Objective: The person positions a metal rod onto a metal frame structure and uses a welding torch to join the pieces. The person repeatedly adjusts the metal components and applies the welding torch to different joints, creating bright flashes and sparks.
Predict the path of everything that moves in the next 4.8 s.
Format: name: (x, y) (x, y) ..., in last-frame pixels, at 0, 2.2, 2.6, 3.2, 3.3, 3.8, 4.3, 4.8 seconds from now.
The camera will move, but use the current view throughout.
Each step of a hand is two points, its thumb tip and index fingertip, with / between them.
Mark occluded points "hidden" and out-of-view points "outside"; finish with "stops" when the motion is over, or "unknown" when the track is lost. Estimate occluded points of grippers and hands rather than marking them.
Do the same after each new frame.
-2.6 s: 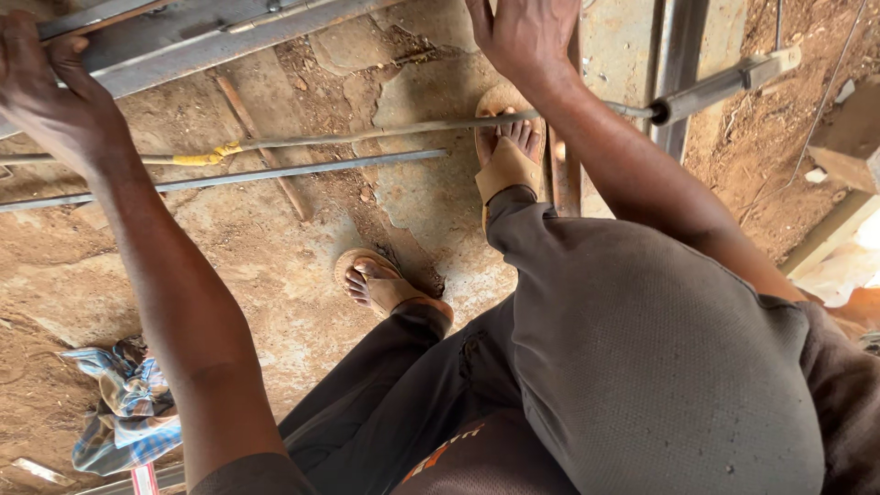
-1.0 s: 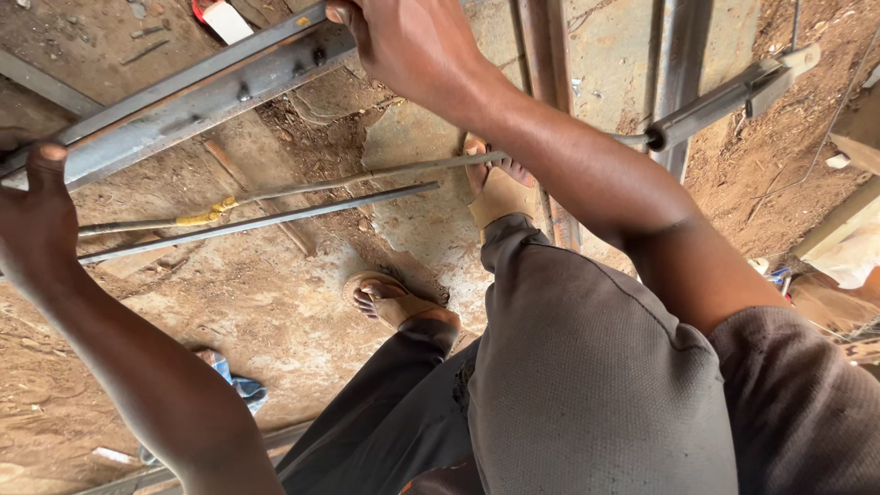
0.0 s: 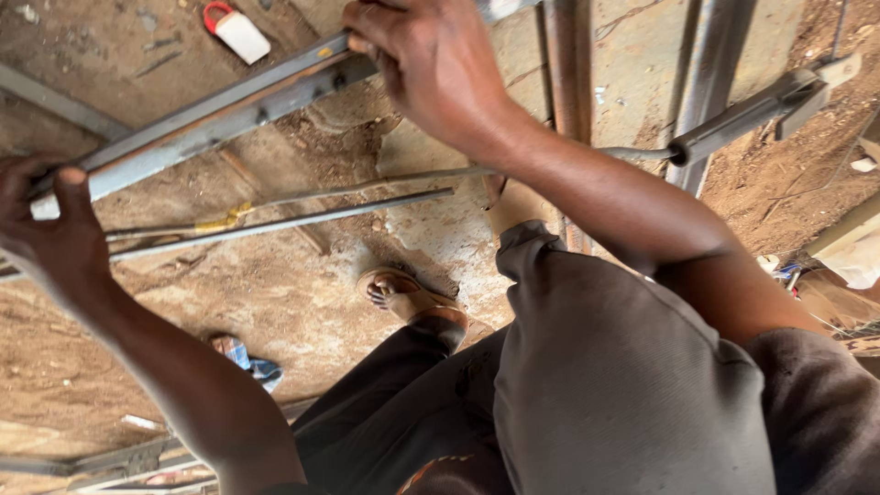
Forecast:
welding electrode holder with cable: (767, 106) (767, 106) (767, 106) (716, 133) (717, 165) (583, 168) (569, 166) (559, 168)
thin square metal rod: (213, 104) (86, 72) (75, 60) (118, 5) (111, 14) (113, 19) (108, 26) (116, 31)
left hand: (83, 172)/(63, 170) (13, 108)/(3, 100) outside outside outside outside outside (7, 87)/outside

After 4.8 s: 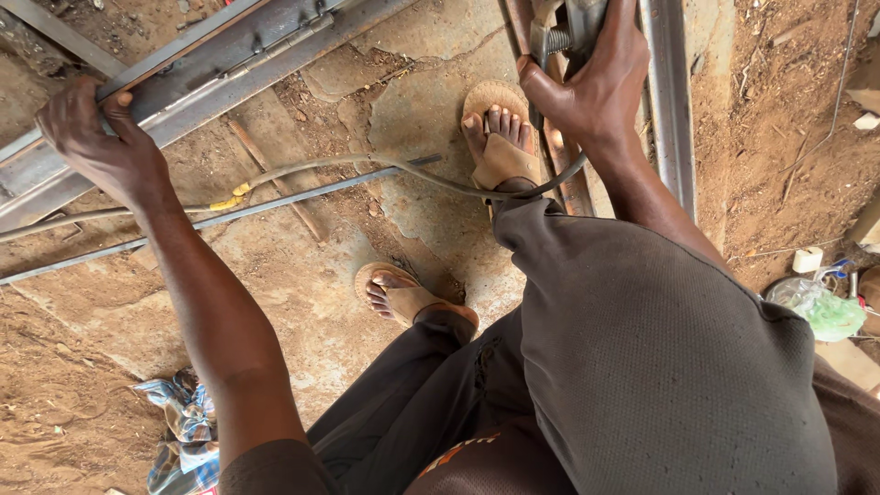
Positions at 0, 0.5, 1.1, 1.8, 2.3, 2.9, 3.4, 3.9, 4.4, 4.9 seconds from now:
welding electrode holder with cable: (577, 23) (569, 21) (563, 13) (576, 12) (571, 6) (582, 10) (575, 0) stops

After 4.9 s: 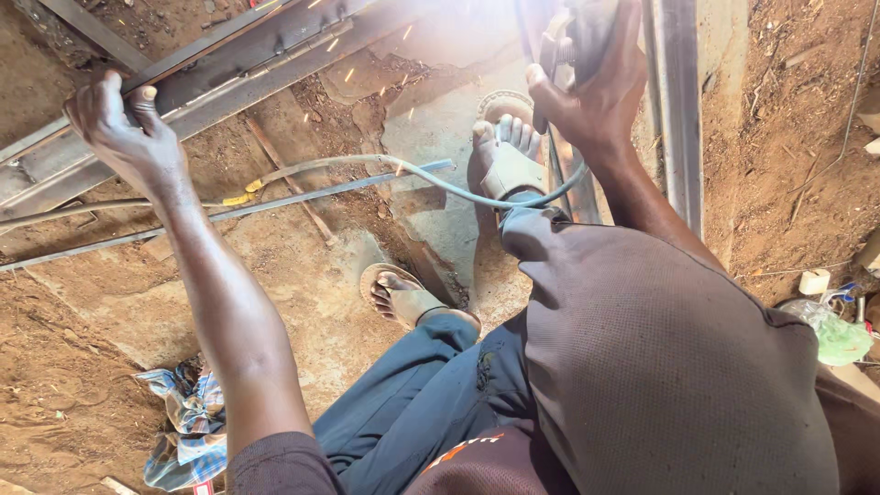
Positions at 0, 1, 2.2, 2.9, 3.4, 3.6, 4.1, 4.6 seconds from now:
welding electrode holder with cable: (584, 32) (583, 6) (578, 3) outside (574, 4) (580, 5) (582, 2) outside
thin square metal rod: (205, 45) (204, 40) (214, 29) (213, 33) (217, 34) (220, 29) (218, 25) (205, 25)
left hand: (144, 88)/(123, 81) (124, 81)/(123, 78) (126, 93)/(121, 75) (133, 85)/(124, 78) (130, 74)/(124, 73) (129, 70)/(128, 71) (126, 72)/(122, 60) (131, 79)/(122, 67)
right hand: (539, 68)/outside (532, 51)/outside (533, 49)/outside (527, 45)/outside (530, 46)/outside (533, 48)/outside (533, 48)/outside (526, 41)/outside

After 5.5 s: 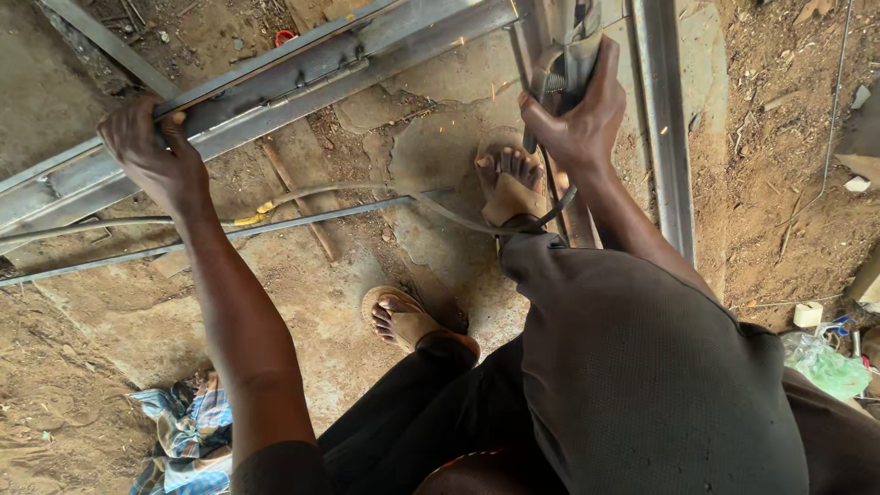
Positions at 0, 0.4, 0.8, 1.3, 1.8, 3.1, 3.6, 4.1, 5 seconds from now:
welding electrode holder with cable: (573, 55) (571, 56) (571, 53) (578, 51) (570, 44) (569, 29) (571, 32) (583, 34) (598, 32)
right hand: (527, 92)/(579, 47) (525, 90)/(565, 45) (526, 92)/(577, 46) (531, 85)/(584, 36) (526, 86)/(576, 31) (526, 79)/(579, 30) (530, 75)/(576, 28) (538, 71)/(595, 14) (546, 74)/(608, 13)

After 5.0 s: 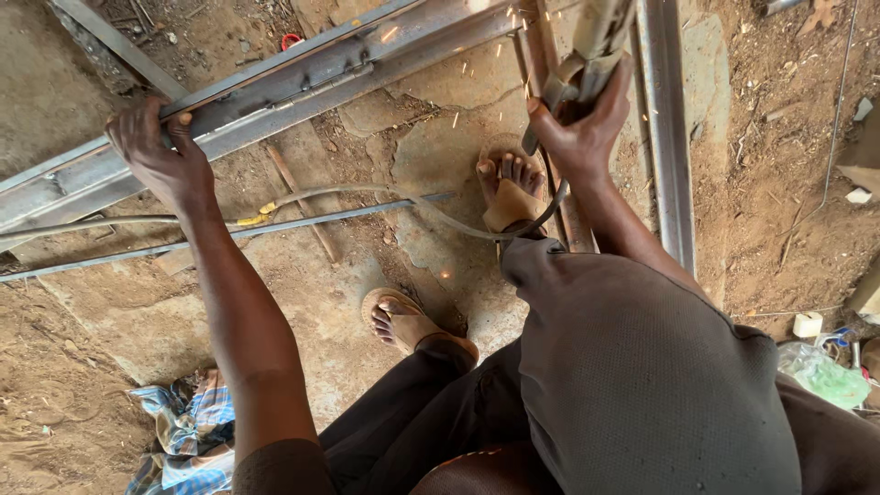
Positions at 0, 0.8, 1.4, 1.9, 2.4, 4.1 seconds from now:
welding electrode holder with cable: (587, 63) (604, 52) (628, 3) (507, 19) (304, 88) (179, 334)
thin square metal rod: (250, 73) (242, 88) (233, 130) (206, 168) (225, 106) hidden
left hand: (159, 114)/(163, 102) (181, 116)/(176, 114) (179, 215)/(158, 218) (173, 243)/(165, 256) unknown
right hand: (536, 98)/(597, 47) (594, 81)/(587, 37) (612, 64)/(594, 11) (503, 60)/outside (337, 123)/(301, 68) (130, 182)/(141, 148)

